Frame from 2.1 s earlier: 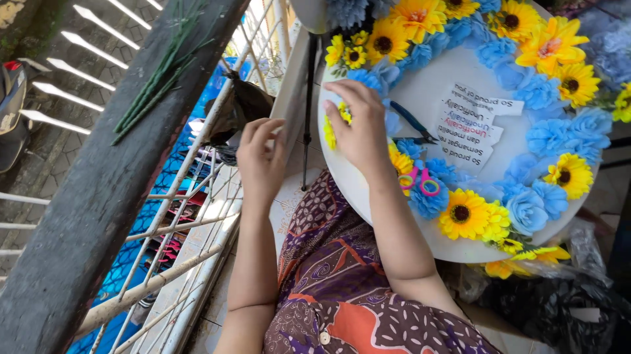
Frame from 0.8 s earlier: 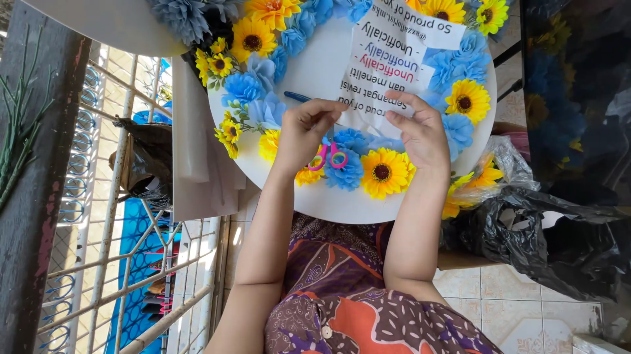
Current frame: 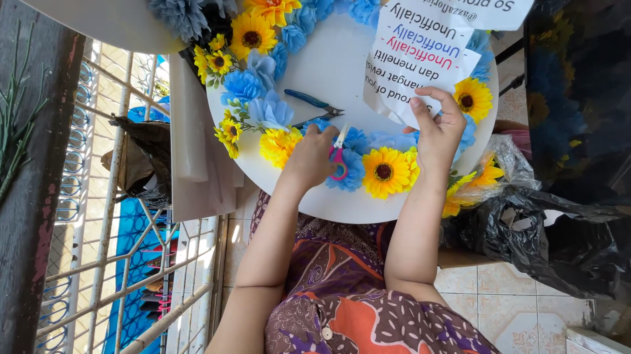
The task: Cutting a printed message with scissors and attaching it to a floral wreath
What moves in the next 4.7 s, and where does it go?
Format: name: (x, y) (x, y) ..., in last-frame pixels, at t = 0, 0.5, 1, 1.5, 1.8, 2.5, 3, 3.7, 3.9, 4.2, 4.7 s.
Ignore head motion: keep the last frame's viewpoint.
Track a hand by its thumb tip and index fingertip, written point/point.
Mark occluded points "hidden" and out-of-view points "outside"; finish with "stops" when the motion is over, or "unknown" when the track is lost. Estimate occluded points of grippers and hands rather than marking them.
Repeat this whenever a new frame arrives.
printed message paper: (426, 51) (373, 66) (364, 64) (348, 49) (388, 39) (386, 42) (379, 43) (370, 46) (359, 49) stops
pink-handled scissors: (338, 152) (317, 120) (332, 102) (322, 98) (338, 106) (352, 141) (352, 140) (353, 139) (351, 139) (348, 141) (352, 139)
left hand: (332, 167)/(335, 133) (324, 139)/(318, 106) (351, 119)/(326, 86) (347, 114)/(315, 87) (350, 135)/(334, 93) (344, 168)/(354, 130) (346, 164)/(355, 128) (350, 167)/(357, 128) (347, 165)/(356, 124) (342, 167)/(353, 129) (349, 165)/(357, 125)
right hand: (413, 97)/(418, 91) (414, 96)/(413, 95) (415, 92)/(419, 87) (370, 109)/(381, 90) (384, 106)/(414, 73) (390, 122)/(419, 78) (388, 123)/(415, 77) (379, 120)/(410, 77) (373, 122)/(403, 77) stops

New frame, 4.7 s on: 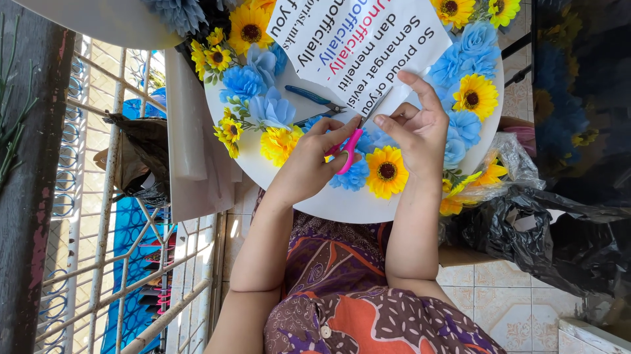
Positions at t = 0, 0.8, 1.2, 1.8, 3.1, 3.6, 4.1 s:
printed message paper: (359, 44) (361, 44) (366, 41) (359, 45) (362, 48) (361, 53) (354, 56)
pink-handled scissors: (355, 136) (361, 133) (368, 129) (363, 130) (363, 131) (359, 136) (354, 141)
left hand: (351, 162)/(359, 122) (357, 160)/(362, 120) (363, 155)/(371, 119) (358, 155)/(367, 120) (355, 155)/(368, 121) (352, 160)/(361, 126) (348, 159)/(357, 126)
right hand: (374, 119)/(405, 71) (374, 120)/(406, 70) (381, 124)/(416, 67) (379, 127)/(410, 70) (384, 117)/(418, 65) (399, 103)/(423, 76) (393, 107)/(416, 77)

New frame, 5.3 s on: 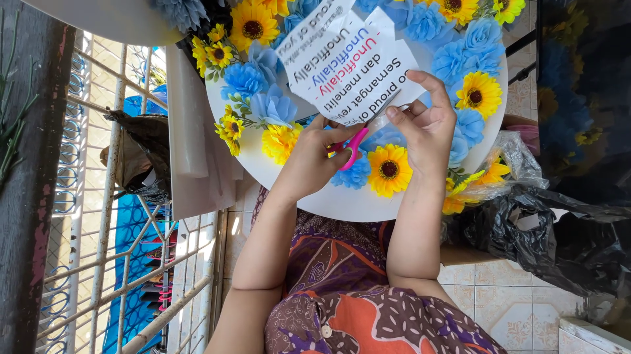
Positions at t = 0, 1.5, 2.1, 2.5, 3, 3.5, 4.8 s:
printed message paper: (347, 67) (338, 80) (341, 88) (339, 94) (353, 62) (360, 57) (372, 49)
pink-handled scissors: (360, 136) (355, 140) (353, 152) (351, 154) (357, 142) (355, 139) (361, 137)
left hand: (351, 158)/(360, 127) (341, 161)/(353, 134) (338, 171)/(351, 143) (341, 171)/(351, 148) (341, 164)/(356, 133) (340, 166)/(359, 136) (351, 161)/(361, 129)
right hand: (386, 108)/(413, 75) (372, 128)/(390, 80) (397, 131)/(394, 111) (393, 135)/(388, 115) (394, 122)/(397, 96) (392, 119)/(397, 96) (388, 117)/(397, 90)

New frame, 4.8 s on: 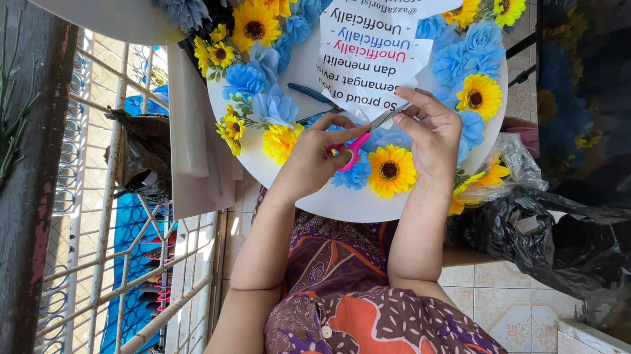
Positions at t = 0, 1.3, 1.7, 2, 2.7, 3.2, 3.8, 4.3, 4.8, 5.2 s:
printed message paper: (375, 49) (404, 35) (397, 40) (398, 42) (405, 39) (406, 42) (395, 44) stops
pink-handled scissors: (363, 137) (370, 132) (366, 132) (362, 133) (369, 128) stops
left hand: (353, 161)/(363, 129) (363, 156)/(372, 119) (359, 158)/(367, 123) (355, 158)/(363, 124) (364, 154)/(372, 116) stops
right hand: (390, 118)/(400, 90) (393, 109)/(419, 74) (396, 108)/(417, 76) (400, 104)/(419, 77) (399, 100)/(428, 71) (396, 110)/(430, 69) (393, 113)/(424, 70) (392, 114)/(421, 72) (388, 118)/(421, 73) (405, 99)/(426, 74)

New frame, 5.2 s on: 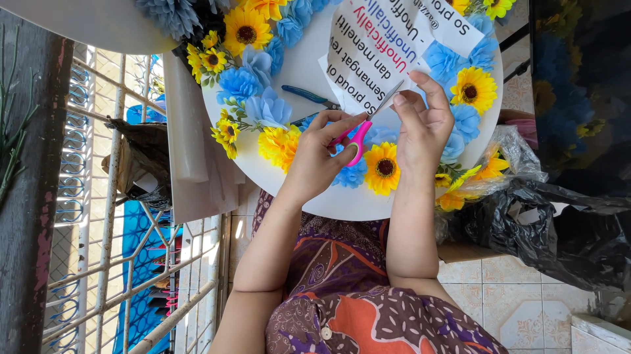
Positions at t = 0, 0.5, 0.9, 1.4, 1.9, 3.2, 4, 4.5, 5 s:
printed message paper: (383, 47) (383, 48) (382, 51) (373, 54) (359, 60) (353, 72) (388, 69) (375, 72) (377, 76)
pink-handled scissors: (363, 127) (365, 122) (363, 125) (358, 128) (349, 141) (341, 147) (348, 136) (341, 147) (334, 152)
left hand: (357, 151)/(364, 116) (361, 144)/(361, 108) (357, 148)/(361, 114) (352, 147)/(353, 114) (350, 151)/(348, 123) (341, 155)/(342, 133) (340, 161)/(343, 127) (333, 166)/(333, 135) (334, 162)/(334, 141)
right hand: (397, 96)/(416, 71) (389, 93)/(411, 74) (397, 93)/(412, 81) (391, 94)/(412, 78) (380, 101)/(400, 78) (394, 102)/(404, 89) (392, 114)/(400, 96) (392, 118)/(393, 99) (393, 119)/(391, 100)

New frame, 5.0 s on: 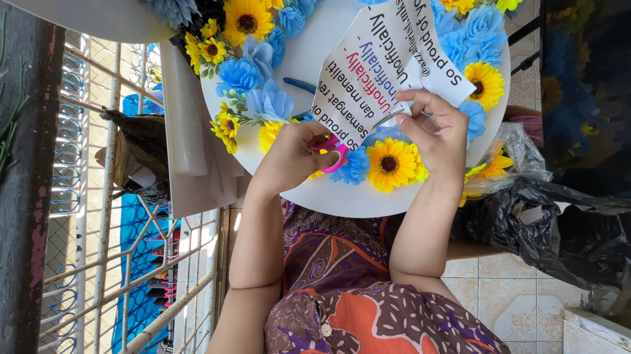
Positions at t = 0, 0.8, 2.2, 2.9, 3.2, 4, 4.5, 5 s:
printed message paper: (385, 73) (379, 71) (344, 77) stops
pink-handled scissors: (337, 150) (345, 149) (153, 124) (72, 169) (67, 169) (91, 160) (85, 162) (104, 149)
white paper scrap strip: hidden hidden (244, 126) (146, 150) (155, 158) (145, 142) hidden hidden
left hand: (338, 161)/(337, 139) (338, 160)/(342, 138) (180, 140)/(131, 113) (107, 183)/(43, 169) (107, 182)/(42, 167) (123, 176)/(68, 156) (117, 176)/(61, 158) (133, 166)/(85, 144)
right hand: (398, 117)/(397, 98) (391, 122)/(395, 93) (287, 108)/(289, 110) (157, 139)/(149, 134) (168, 145)/(160, 139) (147, 138)/(140, 135) (140, 160)/(142, 162) (144, 134)/(140, 135)

